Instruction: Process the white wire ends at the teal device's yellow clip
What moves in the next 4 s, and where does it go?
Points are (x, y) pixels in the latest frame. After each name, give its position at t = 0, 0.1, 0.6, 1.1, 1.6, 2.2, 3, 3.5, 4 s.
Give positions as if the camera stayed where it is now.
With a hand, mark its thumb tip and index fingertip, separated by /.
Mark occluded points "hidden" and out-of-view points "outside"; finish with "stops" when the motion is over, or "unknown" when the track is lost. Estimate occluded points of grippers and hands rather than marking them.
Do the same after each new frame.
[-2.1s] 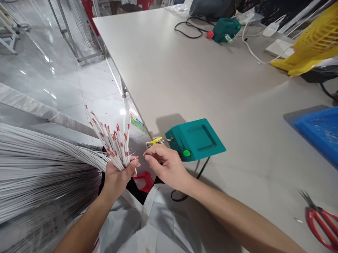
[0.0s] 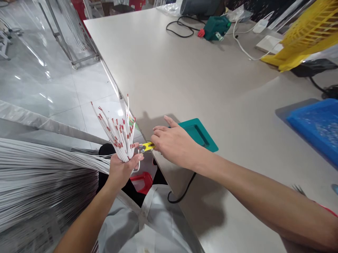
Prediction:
bundle of white wires with red tips: (122, 143) (123, 142) (125, 142) (115, 148) (107, 157) (115, 155) (114, 158) (114, 158) (109, 158)
left hand: (142, 154)/(138, 144) (142, 154)/(138, 144) (142, 154)/(138, 145) (135, 158)/(131, 150) (128, 169)/(128, 170) (134, 170)/(131, 171) (132, 167)/(133, 163) (135, 166)/(135, 166) (130, 166)/(131, 166)
right hand: (159, 142)/(156, 146) (159, 142)/(156, 147) (155, 150)/(153, 142) (147, 156)/(146, 139) (128, 167)/(126, 167) (129, 167)/(127, 166) (134, 162)/(130, 168) (134, 161)/(131, 164) (137, 159)/(134, 164)

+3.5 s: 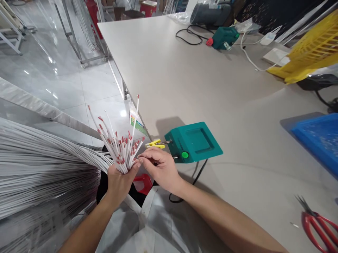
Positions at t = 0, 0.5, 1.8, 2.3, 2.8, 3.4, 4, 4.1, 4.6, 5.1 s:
bundle of white wires with red tips: (121, 154) (116, 154) (111, 155) (115, 158) (112, 155) (120, 155) (124, 155) (122, 153) (125, 141) (127, 138)
left hand: (141, 163)/(141, 163) (136, 163)/(137, 163) (134, 166)/(132, 166) (135, 167)/(137, 168) (133, 162)/(134, 163) (136, 165)/(137, 170) (139, 166)/(139, 170) (138, 164)/(138, 166) (143, 153)/(139, 142) (146, 150)/(143, 140)
right hand: (141, 158)/(138, 160) (144, 156)/(141, 160) (137, 163)/(133, 166) (140, 166)/(142, 165) (144, 160)/(139, 157) (143, 167)/(144, 167) (145, 168)/(146, 169) (150, 167)/(151, 168) (163, 144)/(160, 143) (163, 144)/(165, 147)

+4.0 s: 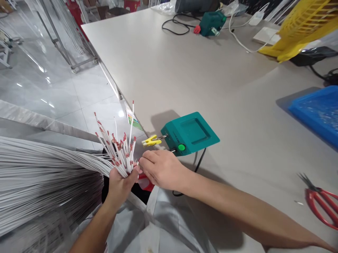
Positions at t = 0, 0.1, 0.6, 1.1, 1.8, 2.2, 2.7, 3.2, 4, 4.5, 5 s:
bundle of white wires with red tips: (122, 156) (119, 154) (121, 142) (123, 139) (121, 143) (110, 148) (118, 153) (125, 153) (101, 153) (110, 155) (113, 155)
left hand: (138, 165)/(138, 169) (137, 163)/(137, 165) (140, 151)/(136, 141) (143, 148)/(139, 139) (141, 151)/(137, 142) (131, 157)/(131, 155) (137, 166)/(136, 165) (144, 165)/(138, 173) (126, 155)/(128, 154) (135, 159)/(136, 159) (132, 162)/(134, 165)
right hand: (144, 166)/(145, 167) (149, 164)/(150, 165) (159, 140)/(157, 139) (159, 139)/(162, 142) (156, 150)/(152, 134) (145, 154)/(138, 147) (140, 164)/(140, 169) (137, 158)/(136, 161) (138, 157)/(138, 161) (141, 156)/(137, 156) (143, 152)/(140, 155)

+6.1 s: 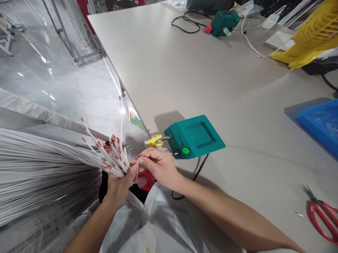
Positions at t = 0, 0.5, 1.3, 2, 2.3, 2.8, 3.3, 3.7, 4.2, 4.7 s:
bundle of white wires with red tips: (115, 158) (109, 153) (115, 156) (122, 157) (122, 157) (120, 145) (122, 141) (126, 142) (127, 141) (113, 147)
left hand: (136, 165)/(138, 165) (131, 160)/(134, 164) (135, 163)/(137, 167) (138, 169)/(139, 167) (139, 167)/(140, 168) (139, 155)/(137, 145) (141, 149)/(138, 140) (144, 151)/(141, 141) (146, 150)/(140, 141) (134, 155)/(133, 152)
right hand: (140, 158)/(138, 163) (145, 162)/(145, 169) (141, 161)/(137, 157) (143, 163)/(146, 169) (142, 165)/(140, 165) (165, 140)/(158, 137) (159, 145)/(163, 146) (159, 142)/(163, 142) (159, 151)/(157, 136) (151, 148)/(148, 139)

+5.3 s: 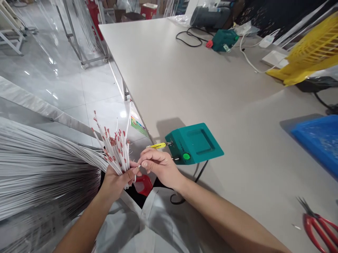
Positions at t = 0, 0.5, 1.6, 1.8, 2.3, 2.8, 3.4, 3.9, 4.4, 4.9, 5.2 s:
bundle of white wires with red tips: (118, 154) (121, 153) (116, 152) (108, 149) (117, 155) (126, 158) (124, 155) (122, 150) (122, 154) (115, 156) (114, 156)
left hand: (137, 167)/(137, 167) (140, 167)/(138, 167) (136, 159)/(136, 153) (130, 156)/(132, 152) (136, 162)/(138, 160) (142, 168)/(142, 166) (141, 167)/(141, 167) (138, 164)/(137, 167) (140, 165)/(139, 166) (135, 168)/(134, 168) (136, 167)/(134, 166)
right hand: (141, 163)/(138, 165) (144, 163)/(142, 163) (146, 160)/(144, 167) (153, 156)/(149, 159) (138, 167)/(130, 170) (144, 162)/(142, 164) (144, 162)/(141, 166) (144, 169)/(141, 168) (148, 160)/(142, 160) (140, 164)/(139, 166) (140, 162)/(139, 165)

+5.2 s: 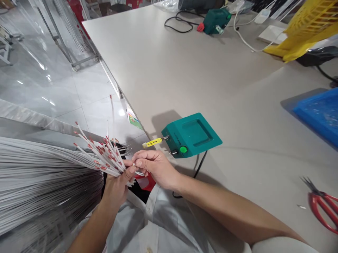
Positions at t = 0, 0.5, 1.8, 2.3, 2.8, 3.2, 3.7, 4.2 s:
bundle of white wires with red tips: (110, 158) (115, 160) (113, 156) (118, 153) (120, 142) (126, 141) (129, 141) (121, 146)
left hand: (134, 166)/(132, 166) (135, 167)/(138, 168) (133, 163)/(134, 165) (135, 165)/(134, 165) (141, 152)/(137, 143) (145, 151)/(141, 143) (145, 151)/(141, 142) (139, 154)/(135, 146)
right hand: (135, 161)/(136, 165) (139, 163)/(136, 166) (142, 164)/(139, 163) (148, 160)/(147, 159) (159, 141)/(157, 137) (163, 140)/(162, 145) (157, 147)/(152, 134) (150, 155)/(148, 133)

